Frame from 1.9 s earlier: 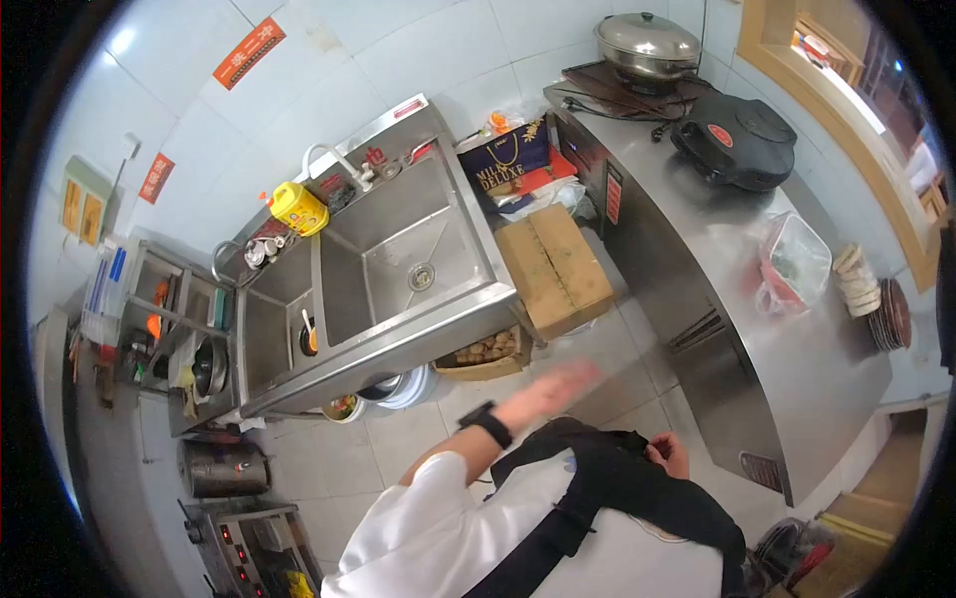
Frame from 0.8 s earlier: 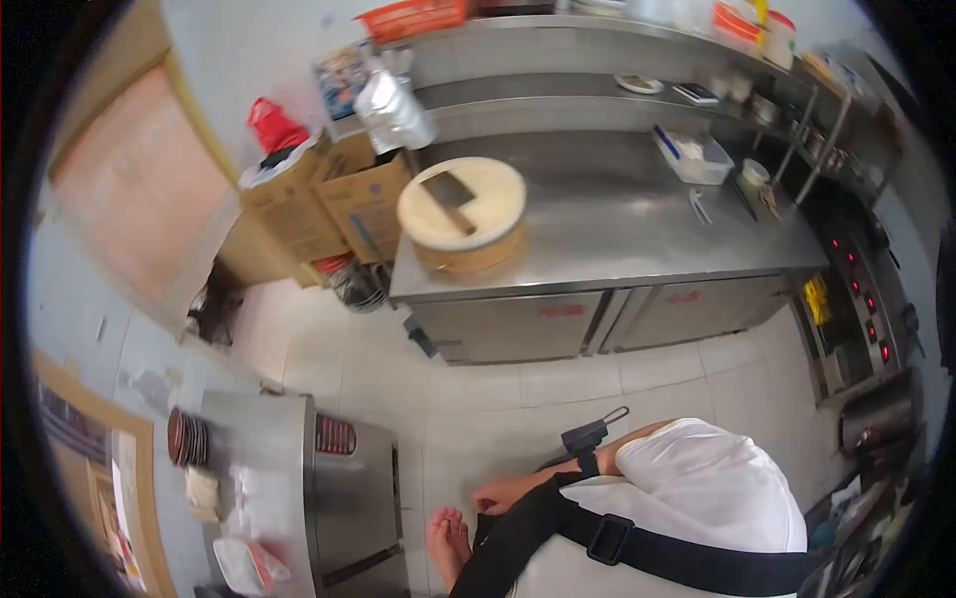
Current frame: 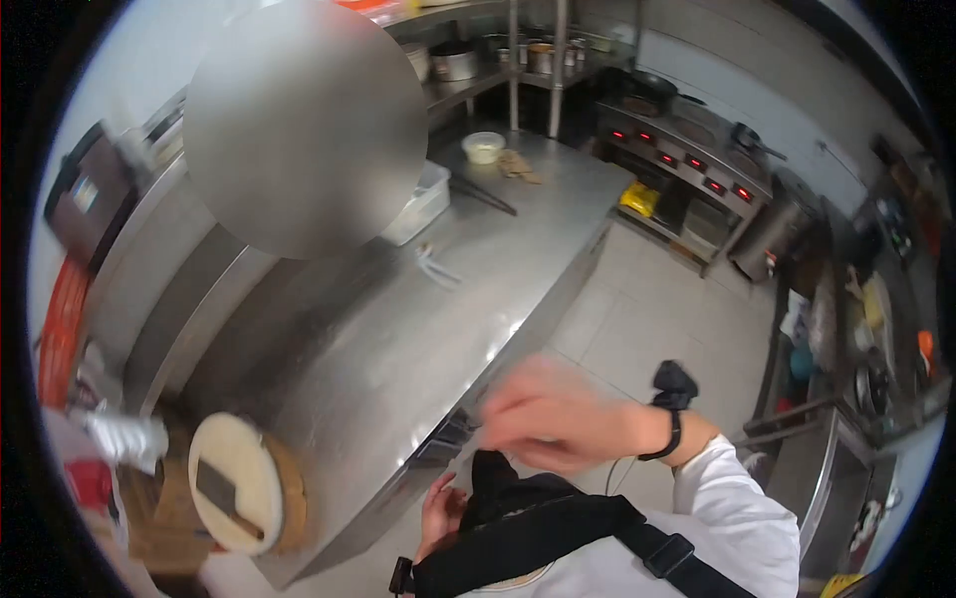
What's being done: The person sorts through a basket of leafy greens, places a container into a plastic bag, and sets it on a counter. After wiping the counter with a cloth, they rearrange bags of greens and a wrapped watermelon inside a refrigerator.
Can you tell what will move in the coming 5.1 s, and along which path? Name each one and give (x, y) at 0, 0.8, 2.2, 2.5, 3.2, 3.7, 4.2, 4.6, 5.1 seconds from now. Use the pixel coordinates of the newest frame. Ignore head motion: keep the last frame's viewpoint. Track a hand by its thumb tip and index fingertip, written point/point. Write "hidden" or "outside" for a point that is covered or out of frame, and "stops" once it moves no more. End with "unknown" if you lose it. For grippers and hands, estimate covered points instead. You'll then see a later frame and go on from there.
white plastic basket: hidden hidden (588, 41) (593, 43) (635, 80) (656, 79) (658, 77) (630, 94) (589, 117)
bunch of leafy greens: hidden hidden (588, 38) (595, 42) (635, 78) (662, 78) (663, 79) (632, 100) (590, 136)
left hand: (451, 486)/(455, 475) (615, 270)/(618, 274) (610, 132)/(610, 138) (617, 120)/(617, 122) (657, 108)/(647, 114) (695, 93)/(685, 97) (689, 83)/(681, 89) (676, 105)/(666, 111) (636, 124)/(624, 135)
right hand: (505, 440)/(492, 442) (755, 149)/(751, 118) (610, 46)/(608, 50) (619, 45)/(616, 47) (682, 85)/(675, 84) (665, 67)/(659, 61) (680, 89)/(652, 76) (646, 109)/(614, 79) (609, 130)/(573, 116)

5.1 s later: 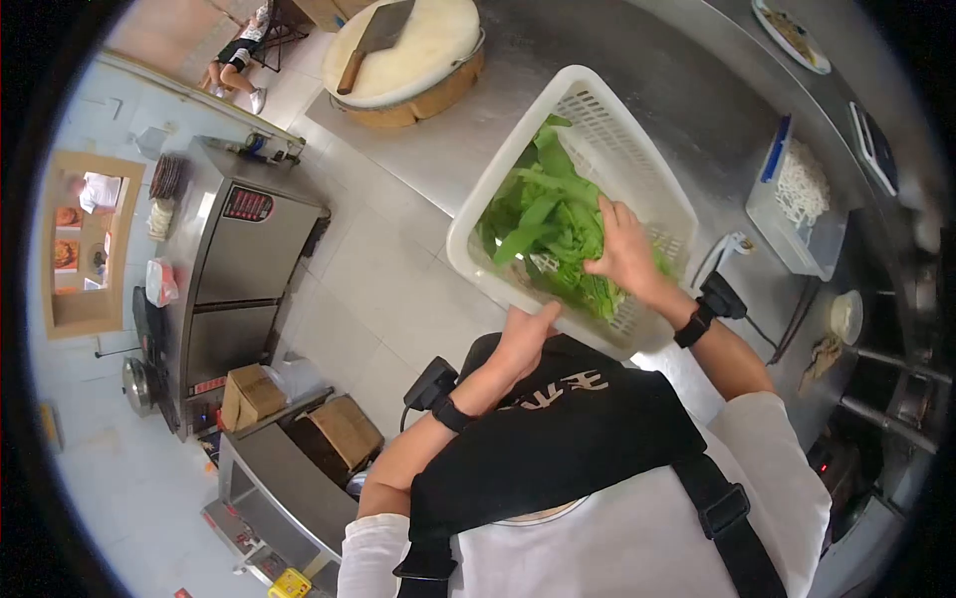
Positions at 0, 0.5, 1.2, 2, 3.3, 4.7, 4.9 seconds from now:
white plastic basket: (572, 214) (545, 167) (548, 151) (560, 139) (552, 158) (559, 124) (559, 124)
bunch of leafy greens: (556, 221) (592, 138) (542, 133) (566, 149) (560, 150) (543, 128) (543, 128)
large lettuce leaf: hidden hidden hidden (616, 50) (624, 46) (506, 68) (507, 69)
left hand: (555, 305)/(548, 281) (523, 228)/(534, 217) (507, 213)/(522, 208) (498, 236)/(513, 208) (510, 203)/(518, 208) (511, 58)/(507, 50) (513, 67)/(501, 46)
right hand: (591, 266)/(604, 195) (639, 183)/(624, 151) (558, 220)/(564, 150) (664, 127)/(673, 121) (721, 109)/(693, 104) (637, 170)/(613, 136) (651, 168)/(618, 140)

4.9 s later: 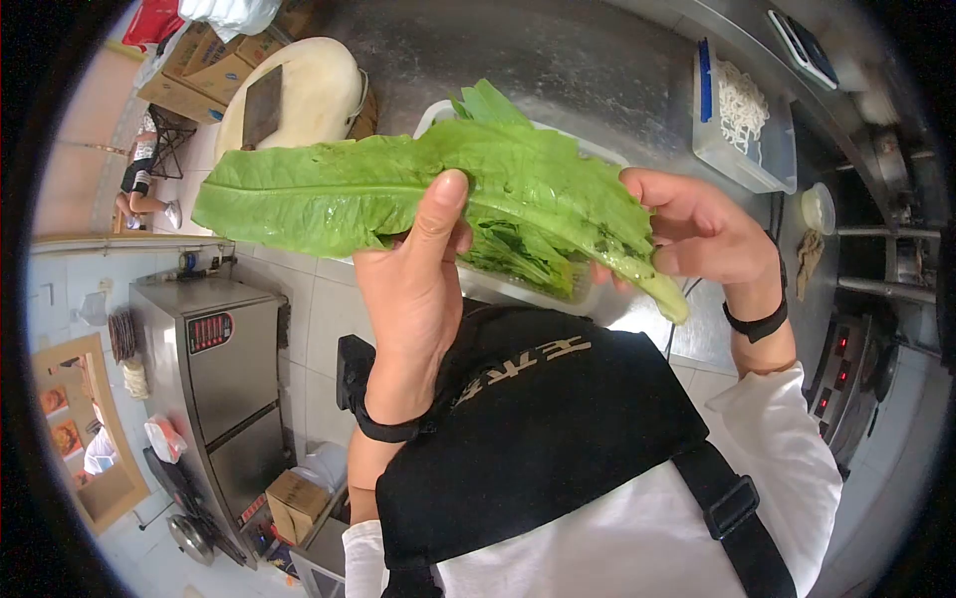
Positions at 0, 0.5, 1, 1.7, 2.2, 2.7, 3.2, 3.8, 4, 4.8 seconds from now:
large lettuce leaf: (441, 187) (439, 192) (432, 193) (404, 185) (375, 173) (357, 199) (277, 471) outside outside (553, 593)
left hand: (447, 183)/(414, 140) (438, 178)/(421, 159) (408, 174)/(386, 149) (470, 175)/(458, 165) (374, 159)/(357, 140) (340, 193)/(329, 176) (285, 475)/(278, 452) outside outside outside/(534, 590)
right hand: (657, 267)/(608, 235) (643, 232)/(603, 225) (650, 197)/(630, 210) (545, 209)/(546, 200) (571, 224)/(551, 201) (551, 229)/(530, 207) (384, 455)/(373, 440) outside outside (502, 541)/(499, 533)

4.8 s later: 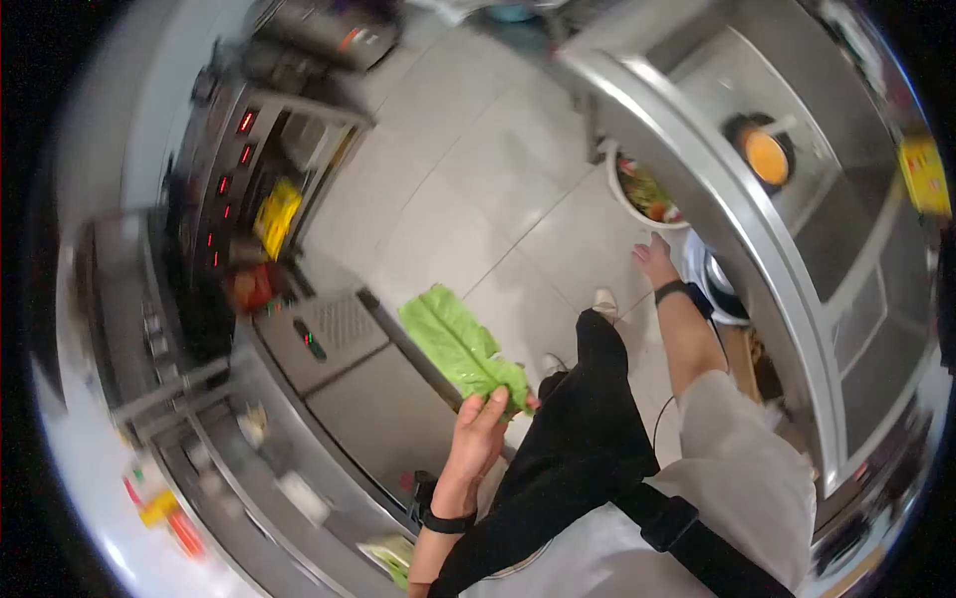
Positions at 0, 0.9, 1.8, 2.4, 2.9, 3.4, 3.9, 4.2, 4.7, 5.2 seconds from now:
bunch of leafy greens: (391, 559) (391, 559) (411, 562) (403, 558) (419, 564) (424, 559) (426, 560) (431, 550) (426, 554) (414, 552)
large lettuce leaf: (466, 347) outside (392, 573) hidden hidden hidden hidden hidden hidden hidden
left hand: (495, 387)/(508, 370) outside outside/(425, 595) (434, 586)/(424, 584) (414, 590)/(412, 582) (405, 578)/(408, 568) (408, 574)/(412, 562) (413, 570)/(416, 561) (410, 577)/(407, 568) (410, 576)/(411, 570)
right hand: (650, 232)/(649, 238) outside (398, 561)/(382, 560) (386, 559)/(381, 559) (393, 570)/(392, 568) (403, 566)/(398, 553) (417, 573)/(411, 569) (404, 558)/(397, 551) (397, 560)/(396, 558) (379, 565)/(379, 565)

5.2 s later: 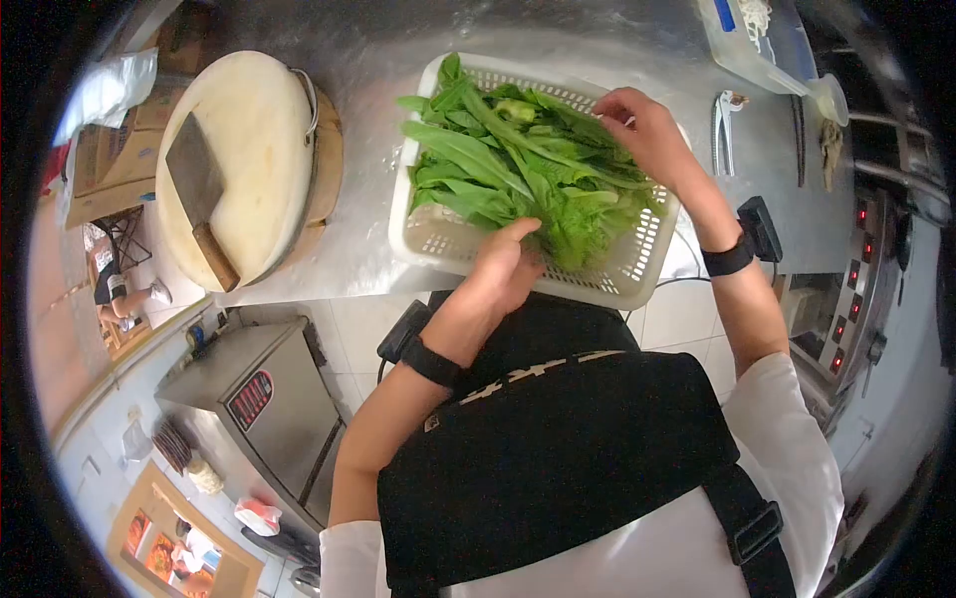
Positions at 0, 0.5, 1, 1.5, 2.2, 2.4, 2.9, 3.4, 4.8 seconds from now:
bunch of leafy greens: (530, 164) (533, 153) (533, 153) (533, 153) (533, 153) (533, 153) (533, 153) (542, 115) (497, 147)
slender lettuce leaf: hidden (535, 109) (601, 192) (559, 238) (557, 253) (618, 226) hidden hidden hidden
small lettuce stem scrap: hidden hidden hidden hidden (648, 302) (694, 273) hidden hidden hidden
left hand: (537, 217)/(545, 218) (501, 223)/(511, 223) (500, 207)/(513, 191) (562, 291)/(555, 282) (637, 309)/(630, 303) (676, 283)/(662, 274) (532, 274)/(545, 242) (517, 274)/(522, 262) (444, 495)/(461, 492)
right hand: (607, 122)/(600, 108) (576, 110)/(574, 90) (700, 197)/(702, 164) (575, 295)/(579, 279) (645, 308)/(663, 297) (697, 275)/(710, 268) (583, 253)/(556, 235) (577, 183)/(536, 168) (477, 528)/(469, 535)

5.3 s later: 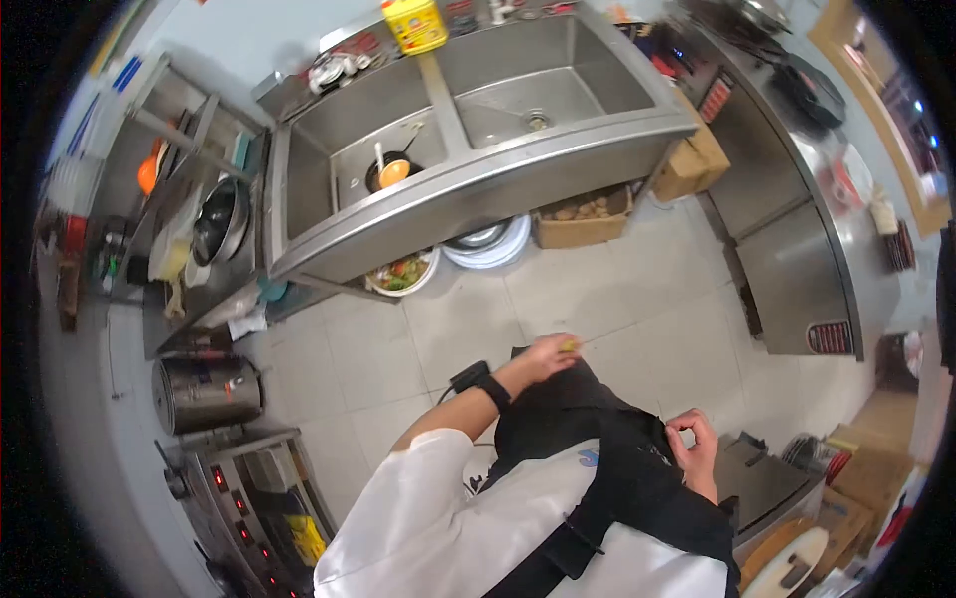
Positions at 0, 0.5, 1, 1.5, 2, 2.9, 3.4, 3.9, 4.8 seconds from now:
red and white container in a clear plastic bag: (848, 176) (848, 176) (848, 176) (848, 176) (848, 176) (852, 182) (890, 240) (854, 350) (766, 568)
left hand: (569, 338)/(576, 342) (397, 300)/(391, 305) (374, 253)/(368, 249) (514, 218)/(504, 212) (767, 180)/(760, 176) (854, 156)/(849, 164) (893, 210)/(888, 228) (880, 314)/(863, 329) (807, 555)/(782, 560)
right hand: (671, 429)/(678, 427) (668, 425)/(672, 422) (693, 422)/(693, 414) (778, 397)/(775, 393) (860, 306)/(860, 302) (863, 200)/(861, 199) (887, 247)/(888, 255) (859, 384)/(854, 384) (739, 596)/(735, 584)

